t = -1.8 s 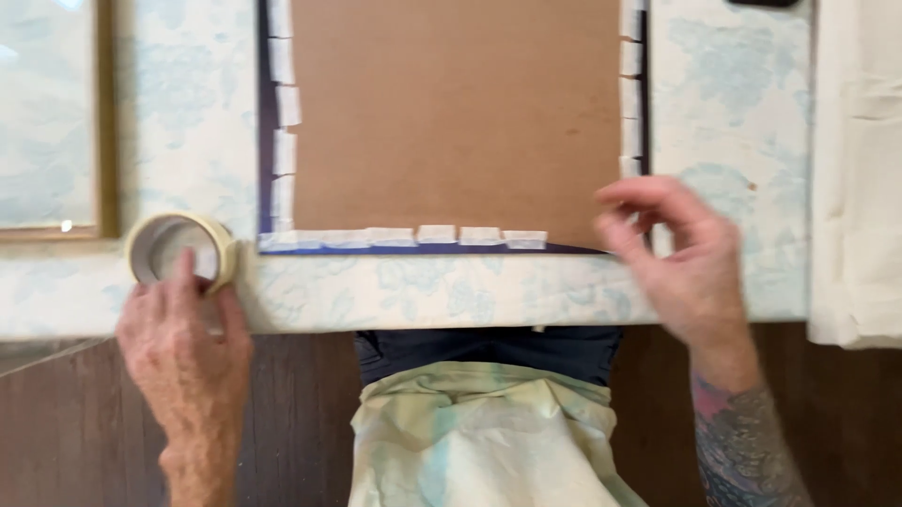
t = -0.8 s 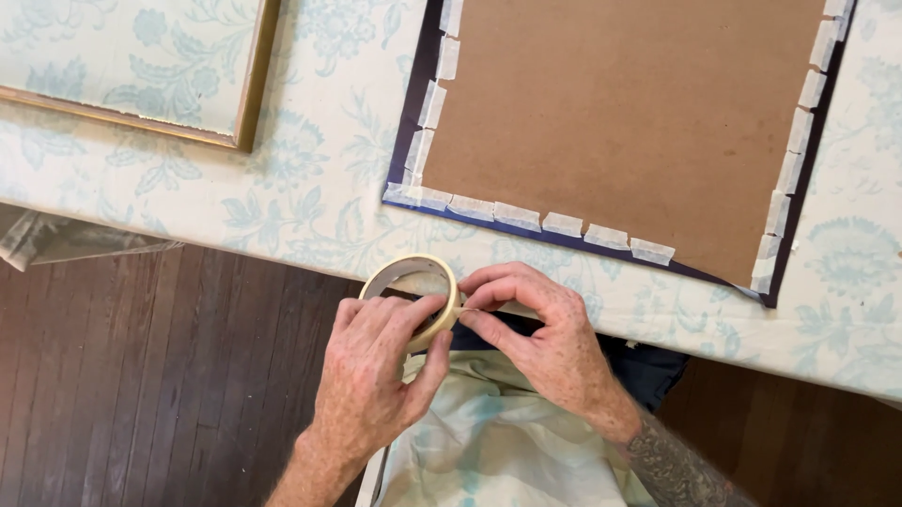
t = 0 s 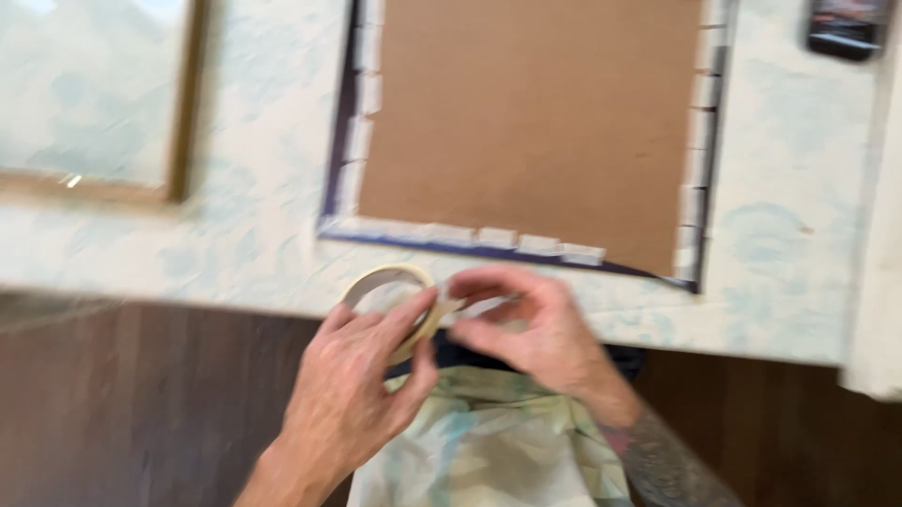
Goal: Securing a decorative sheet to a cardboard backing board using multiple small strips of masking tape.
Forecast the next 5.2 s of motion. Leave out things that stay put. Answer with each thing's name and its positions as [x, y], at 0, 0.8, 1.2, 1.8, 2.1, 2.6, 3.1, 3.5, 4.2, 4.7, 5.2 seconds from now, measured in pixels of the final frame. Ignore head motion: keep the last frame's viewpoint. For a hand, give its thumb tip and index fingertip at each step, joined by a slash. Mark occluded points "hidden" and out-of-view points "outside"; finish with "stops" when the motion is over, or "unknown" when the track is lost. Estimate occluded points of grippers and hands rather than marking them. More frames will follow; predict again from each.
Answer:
masking tape roll: [389, 311] [437, 299] [442, 307] [441, 304] [412, 343] [336, 281] stops
small masking tape strip: hidden hidden hidden hidden [468, 309] [627, 320] [656, 283] [635, 265] [617, 265] stops
left hand: [425, 339]/[441, 288] [480, 319]/[481, 306] [487, 313]/[477, 316] [488, 308]/[483, 303] [448, 325]/[457, 324] [391, 294]/[388, 261] [581, 290]/[584, 263] [628, 266]/[634, 251] [607, 259]/[615, 235] stops
right hand: [452, 328]/[448, 285] [510, 307]/[510, 288] [500, 312]/[497, 285] [502, 305]/[505, 301] [474, 326]/[470, 313] [627, 326]/[640, 298] [659, 291]/[664, 258] [636, 279]/[650, 258] [617, 261]/[642, 248] [613, 262]/[639, 249] [611, 266]/[634, 247]

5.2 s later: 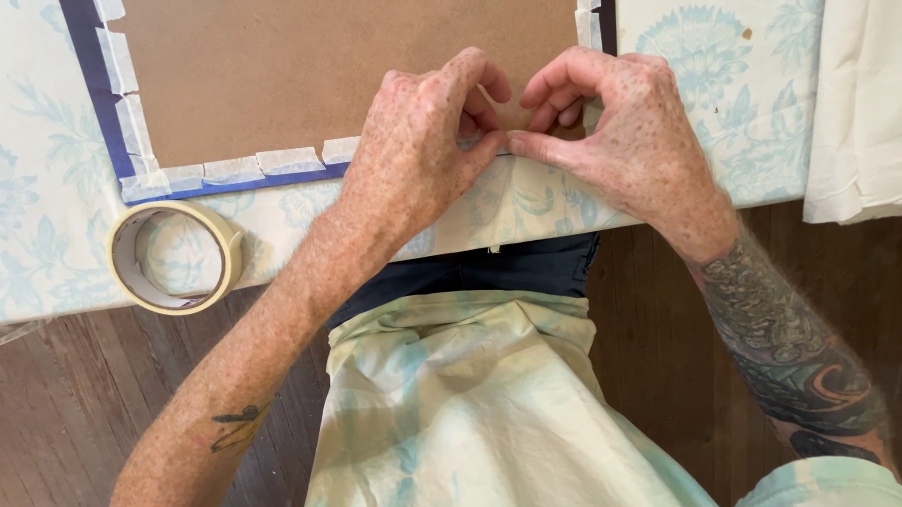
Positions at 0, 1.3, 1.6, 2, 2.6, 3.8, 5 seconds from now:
left hand: [495, 142]/[496, 104] [489, 146]/[508, 120] [494, 141]/[511, 136] [500, 133]/[495, 132] [498, 126]/[480, 137] [452, 185]/[478, 144] [512, 234]/[480, 147]
right hand: [505, 143]/[525, 111] [537, 156]/[520, 119] [527, 147]/[527, 139] [519, 155]/[529, 144] [513, 148]/[532, 139] [507, 145]/[536, 145] [497, 149]/[535, 147]

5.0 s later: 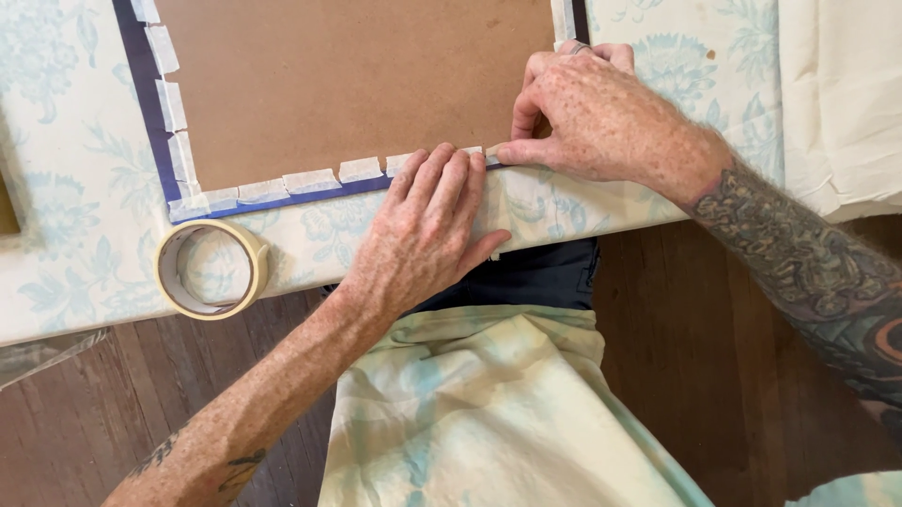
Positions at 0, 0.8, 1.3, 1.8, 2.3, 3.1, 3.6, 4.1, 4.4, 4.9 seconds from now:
masking tape roll: [211, 269] [211, 269] [211, 269] [211, 269] [211, 269] [211, 269] [211, 269] [189, 289] [189, 301] [235, 279]
left hand: [511, 235]/[477, 155] [522, 265]/[489, 155] [527, 252]/[486, 147] [528, 246]/[487, 146] [534, 255]/[490, 141] [519, 220]/[479, 142] [360, 250]/[307, 200] [249, 306]/[227, 277] [260, 318]/[232, 282] [315, 279]/[311, 247]
right hand: [494, 158]/[529, 156] [493, 155]/[532, 156] [492, 157]/[535, 157] [495, 161]/[543, 148] [526, 142]/[552, 119] [492, 151]/[529, 116] [513, 108]/[506, 88] [287, 319]/[262, 274] [250, 302]/[227, 259] [353, 251]/[345, 226]

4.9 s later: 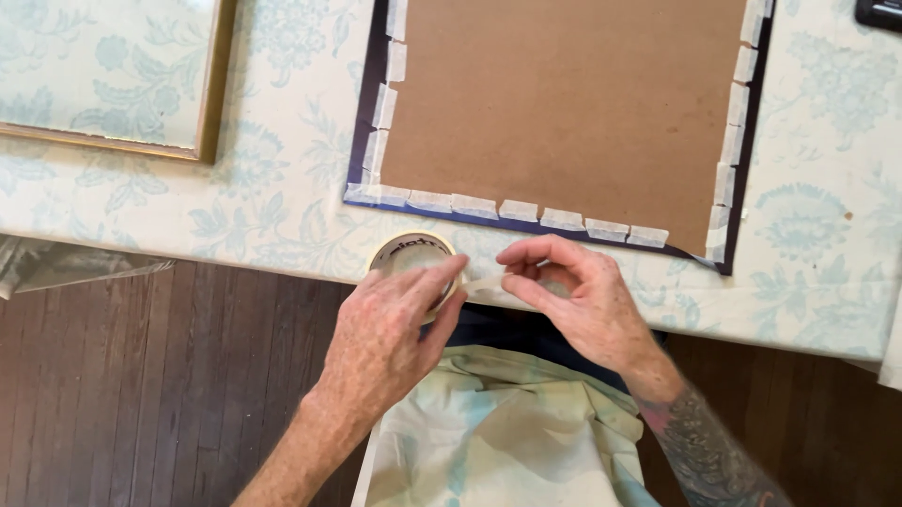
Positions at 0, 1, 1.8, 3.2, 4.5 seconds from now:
masking tape roll: [414, 275] [365, 247] [384, 249] stops
small masking tape strip: [483, 284] [564, 329] [722, 343] [814, 236] [801, 207]
left hand: [458, 294]/[468, 266] [416, 261]/[419, 250] [710, 342]/[718, 331] [727, 241]/[801, 234] [723, 237]/[788, 210]
right hand: [499, 282]/[497, 257] [561, 335]/[565, 313] [696, 350]/[723, 326] [737, 266]/[752, 263] [744, 272]/[750, 264]

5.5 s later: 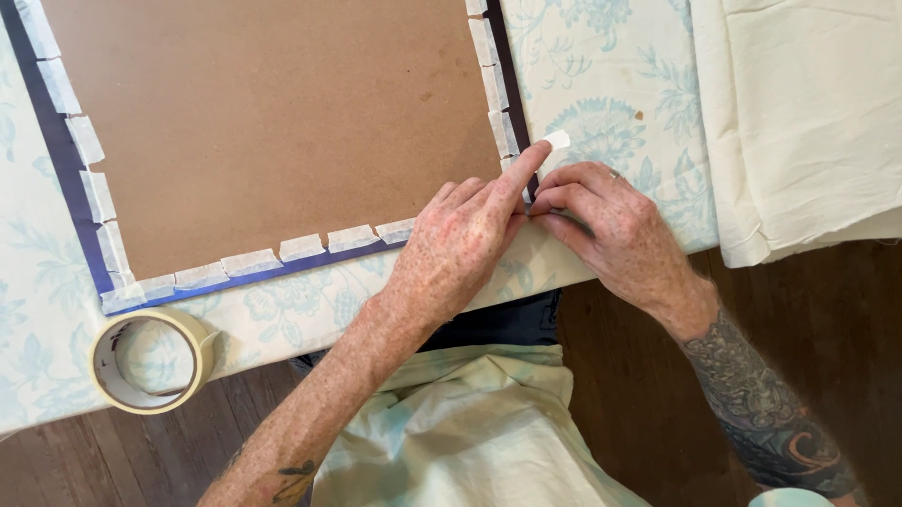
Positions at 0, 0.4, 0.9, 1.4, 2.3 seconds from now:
small masking tape strip: [555, 141] [549, 138] [545, 145] [562, 199] [570, 191]
left hand: [523, 206]/[537, 149] [522, 209]/[534, 147] [525, 212]/[532, 153] [508, 247]/[537, 198] [520, 273]/[523, 186]
right hand: [541, 215]/[538, 206] [532, 221]/[535, 206] [530, 214]/[530, 203] [533, 208]/[533, 201] [574, 198]/[577, 176]

